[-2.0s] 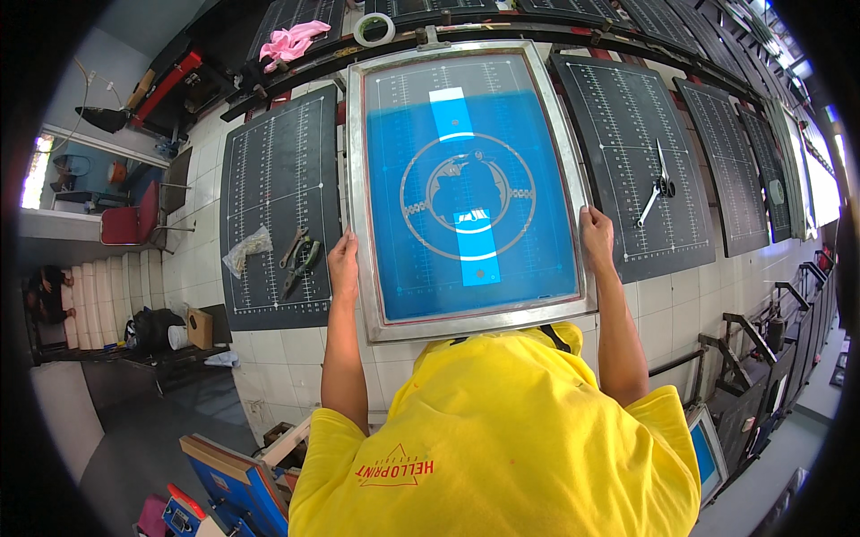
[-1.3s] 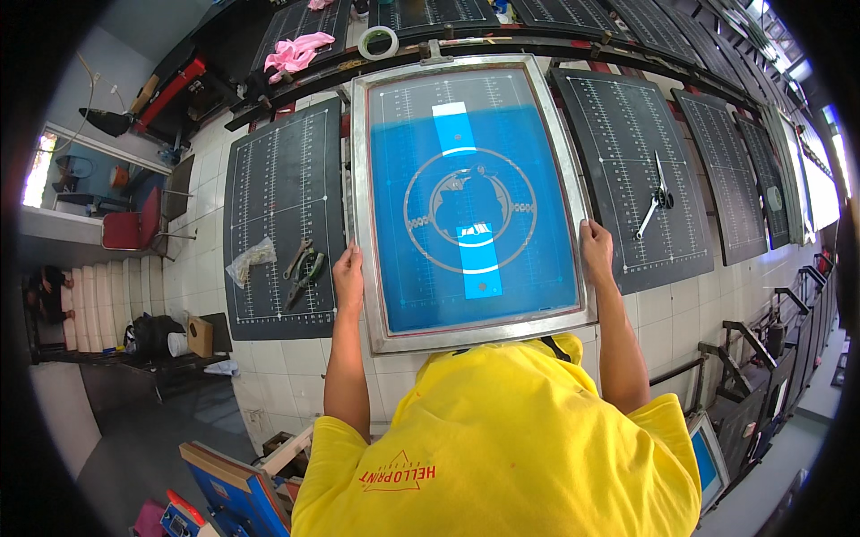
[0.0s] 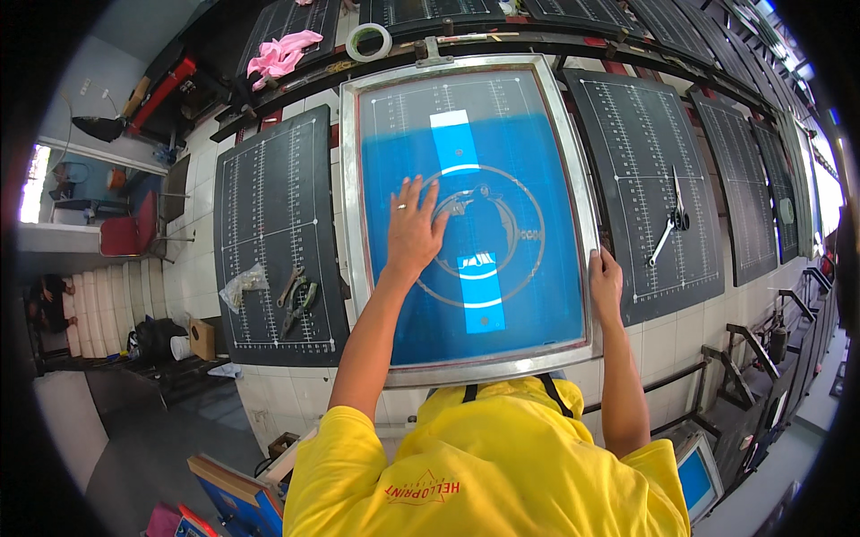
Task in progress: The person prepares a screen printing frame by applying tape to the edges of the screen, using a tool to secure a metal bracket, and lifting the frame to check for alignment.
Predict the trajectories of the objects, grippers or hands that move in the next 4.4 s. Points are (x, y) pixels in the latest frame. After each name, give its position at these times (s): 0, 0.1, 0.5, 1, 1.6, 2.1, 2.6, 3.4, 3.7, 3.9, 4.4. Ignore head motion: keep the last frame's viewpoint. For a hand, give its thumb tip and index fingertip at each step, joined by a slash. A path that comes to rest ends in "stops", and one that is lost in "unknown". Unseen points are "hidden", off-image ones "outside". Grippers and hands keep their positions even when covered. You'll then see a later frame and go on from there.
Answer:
left hand: (445, 212)/(434, 184) (459, 198)/(450, 171) (471, 190)/(467, 162) (471, 190)/(468, 162) (471, 196)/(467, 164) (474, 199)/(469, 165) unknown
right hand: (597, 251)/(595, 247) (595, 253)/(591, 249) (595, 256)/(591, 255) (596, 258)/(594, 251) (578, 161)/(581, 151) (564, 103)/(559, 95) (562, 103)/(560, 96) (564, 105)/(561, 97) (563, 106)/(560, 98) (566, 103)/(565, 95) (587, 209)/(593, 198)

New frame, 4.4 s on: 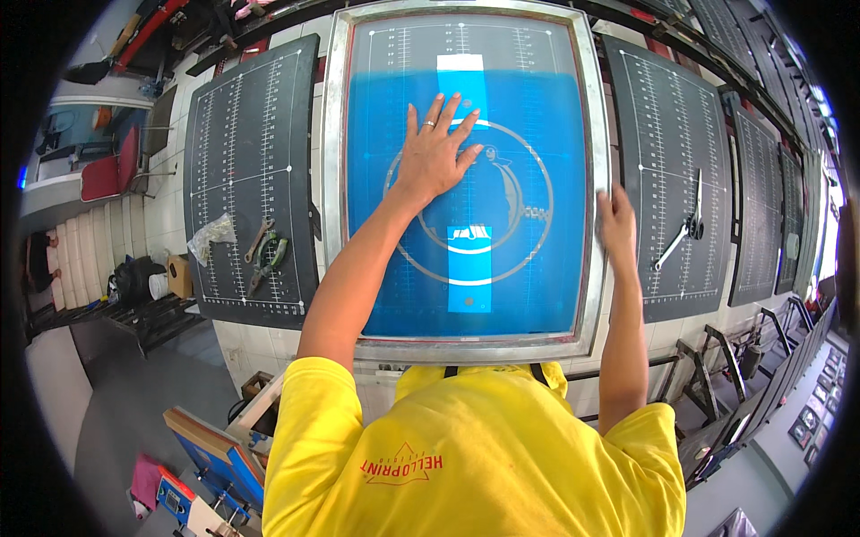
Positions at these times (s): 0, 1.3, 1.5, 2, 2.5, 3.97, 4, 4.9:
left hand: (478, 146)/(477, 112) (476, 143)/(473, 109) (474, 145)/(472, 111) (477, 152)/(473, 115) (480, 155)/(477, 118) (441, 9)/outside (442, 10)/outside (449, 16)/outside
right hand: (602, 192)/(609, 181) (601, 262)/(606, 249) (601, 257)/(606, 244) (542, 58)/(545, 46) (458, 2)/outside (461, 5)/outside (462, 5)/outside (472, 1)/outside

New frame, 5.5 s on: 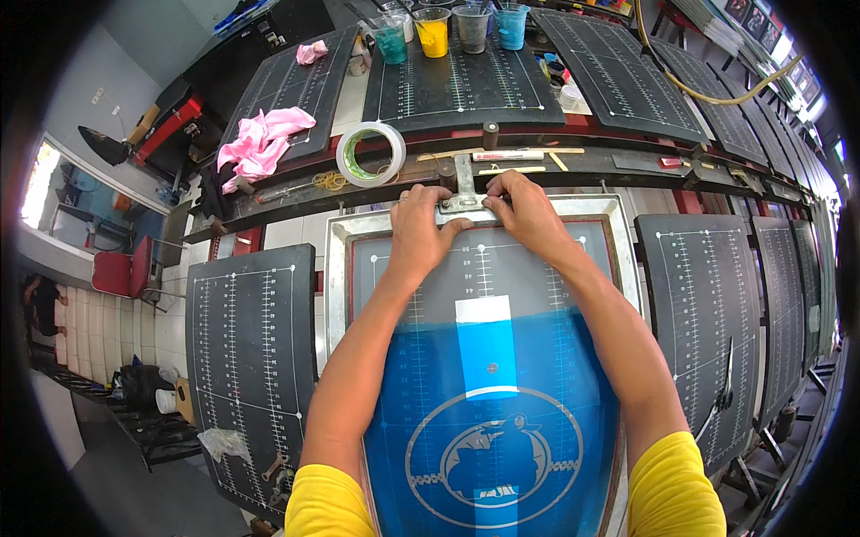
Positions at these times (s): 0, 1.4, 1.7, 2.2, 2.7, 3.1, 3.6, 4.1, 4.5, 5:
silver combination wrench: (707, 423) (707, 423) (707, 423) (700, 428) (580, 252) (525, 209) (515, 222) (514, 203) (491, 196) (523, 206)
left hand: (464, 219)/(448, 197) (445, 205)/(434, 193) (452, 202)/(440, 193) (457, 206)/(446, 194) stops
right hand: (489, 200)/(497, 195) (525, 176)/(518, 172) (680, 332)/(679, 318) (694, 437)/(702, 440) (591, 260)/(590, 262) (534, 211)/(535, 217) (521, 224)/(519, 233) (506, 219)/(506, 217) (495, 203)/(501, 193) (526, 209)/(531, 215)

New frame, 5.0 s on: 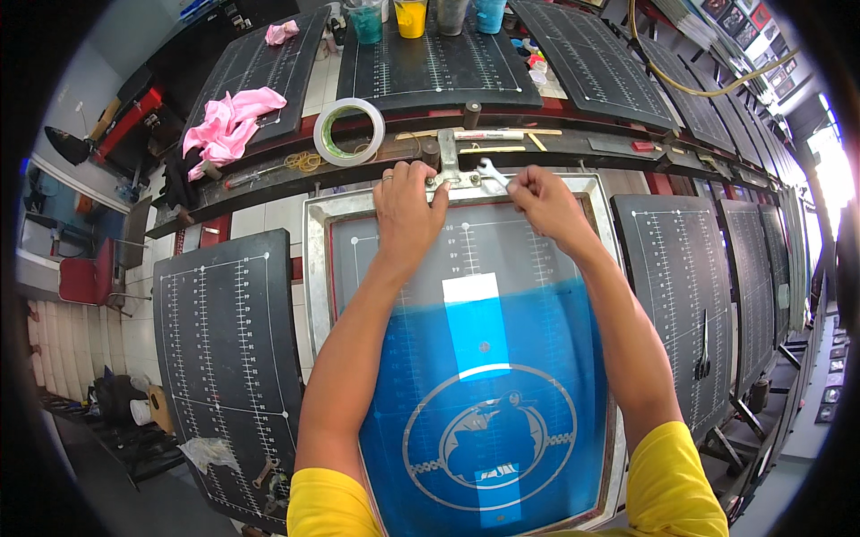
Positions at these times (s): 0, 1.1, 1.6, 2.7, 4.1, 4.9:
silver combination wrench: (508, 184) (464, 219) (517, 195) (505, 179) (485, 139) (467, 213)
right hand: (509, 187)/(513, 193) (466, 252)/(464, 242) (536, 202)/(529, 195) (521, 182)/(516, 174) (478, 113)/(488, 126) (459, 218)/(453, 238)

